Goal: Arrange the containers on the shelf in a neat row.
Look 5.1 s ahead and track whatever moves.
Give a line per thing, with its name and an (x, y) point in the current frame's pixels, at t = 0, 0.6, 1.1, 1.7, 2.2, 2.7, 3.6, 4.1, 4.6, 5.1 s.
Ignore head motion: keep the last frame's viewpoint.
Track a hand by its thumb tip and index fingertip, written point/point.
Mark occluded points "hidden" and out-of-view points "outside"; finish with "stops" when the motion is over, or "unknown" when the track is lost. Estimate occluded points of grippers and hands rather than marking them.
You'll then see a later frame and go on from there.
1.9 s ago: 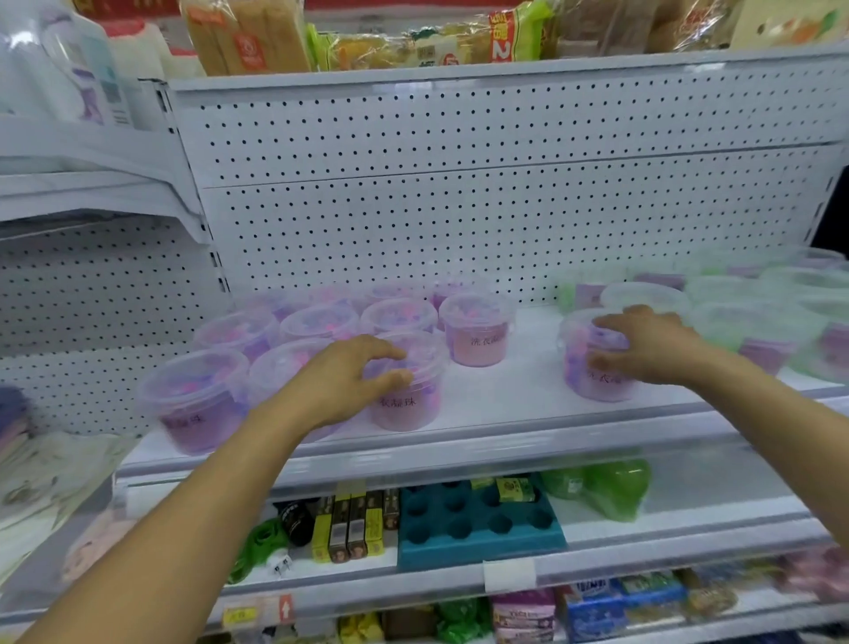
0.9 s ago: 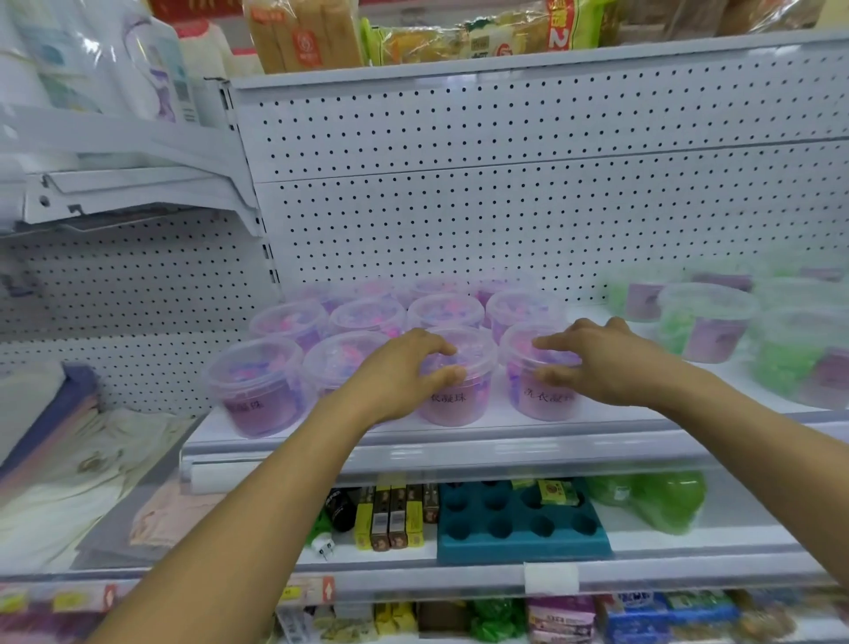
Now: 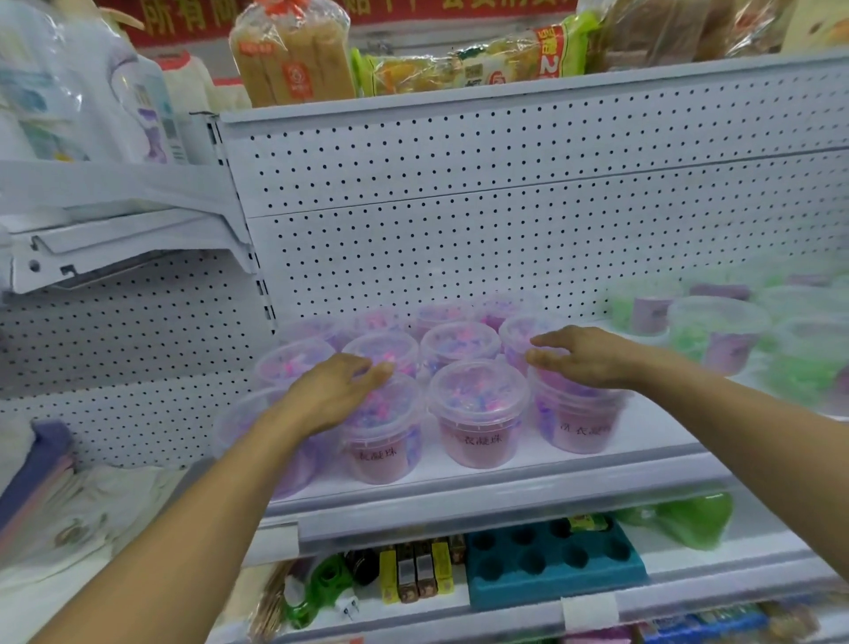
tub of green laundry pods: (718, 284) (718, 284) (718, 284) (723, 294) (698, 299) (696, 299) (698, 310) (704, 305) (722, 280) (722, 280)
tub of green laundry pods: hidden (843, 270) hidden hidden hidden (810, 270) (795, 272) stops
tub of green laundry pods: hidden outside outside outside outside outside outside (830, 275) stops
tub of green laundry pods: (804, 303) (804, 303) (804, 303) (804, 303) (804, 303) (804, 303) (804, 303) (804, 303) (823, 309) (781, 305)
left hand: (392, 364)/(372, 385) (547, 369)/(513, 321) (737, 295)/(717, 295) (680, 273)/(656, 281) (678, 267)/(650, 293) (719, 287)/(706, 277) (772, 273)/(761, 269) (777, 267)/(765, 261) (777, 322)/(743, 313) (739, 331)/(721, 314)
right hand: (527, 353)/(533, 340) (618, 354)/(605, 340) outside/(829, 273) (760, 265)/(742, 270) (728, 280)/(702, 280) (822, 257)/(800, 259) outside (833, 254)/outside outside/(812, 301) (801, 318)/(765, 302)

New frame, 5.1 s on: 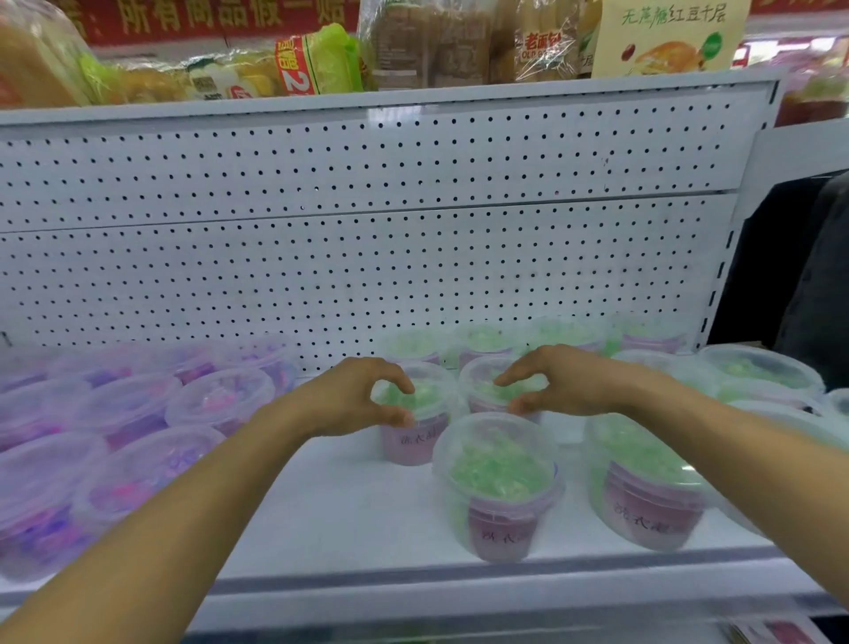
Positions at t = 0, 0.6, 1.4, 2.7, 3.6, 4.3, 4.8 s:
tub of green laundry pods: (414, 413) (414, 416) (417, 396) stops
tub of green laundry pods: (659, 370) (659, 370) (596, 389) (602, 379) stops
tub of green laundry pods: (499, 485) (499, 485) (499, 485) (410, 482) (397, 473) stops
tub of green laundry pods: (650, 481) (650, 481) (650, 481) (528, 478) (549, 483) (584, 494) (595, 497)
tub of green laundry pods: (783, 458) (783, 458) (783, 458) (783, 458) (798, 483) (694, 482) (672, 474)
left hand: (416, 421)/(416, 394) (452, 376)/(452, 367) (510, 388)/(503, 384) (428, 526)/(418, 450) (597, 486)/(557, 437) (611, 490)/(563, 445) (594, 477)/(566, 442)
right hand: (505, 409)/(492, 380) (560, 334)/(545, 329) (600, 380)/(600, 372) (514, 512)/(506, 437) (824, 511)/(782, 442) (741, 536)/(697, 406) (719, 507)/(670, 414)

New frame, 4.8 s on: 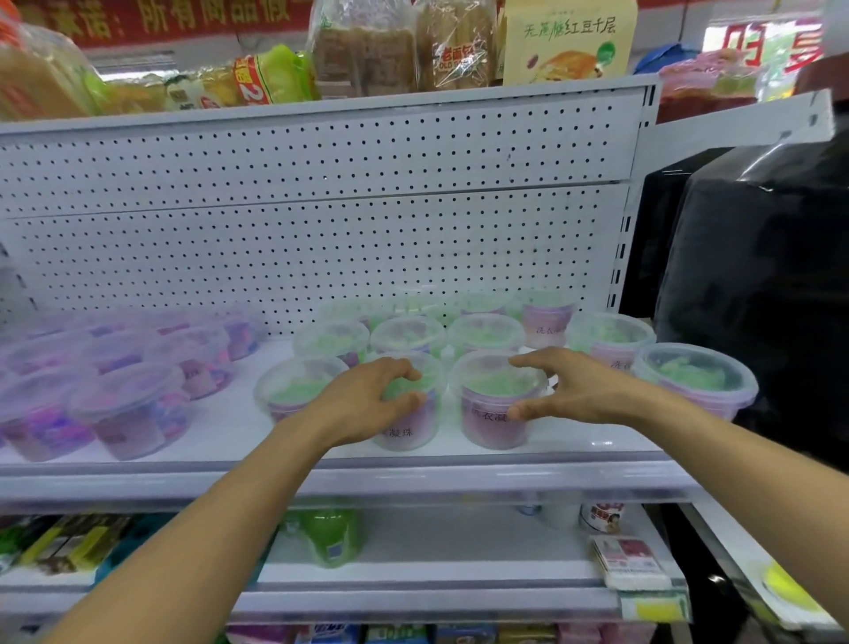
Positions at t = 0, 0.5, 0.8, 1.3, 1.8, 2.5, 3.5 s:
tub of green laundry pods: (610, 340) (601, 349) (561, 346) (578, 338) stops
tub of green laundry pods: (299, 390) (299, 390) (299, 390) (299, 390) (299, 390) (318, 389) (299, 394)
tub of green laundry pods: (694, 382) (694, 382) (694, 382) (693, 393) (597, 394) stops
left hand: (422, 392)/(419, 373) (496, 357)/(485, 336) (497, 366)/(485, 340) (506, 377)/(496, 348) (505, 400)/(496, 372) (372, 393)/(326, 347) (397, 428)/(375, 378)
right hand: (506, 413)/(507, 356) (603, 347)/(600, 352) (572, 342)/(558, 328) (679, 371)/(661, 361) (598, 402)/(585, 366) (531, 413)/(519, 365) (586, 432)/(572, 371)

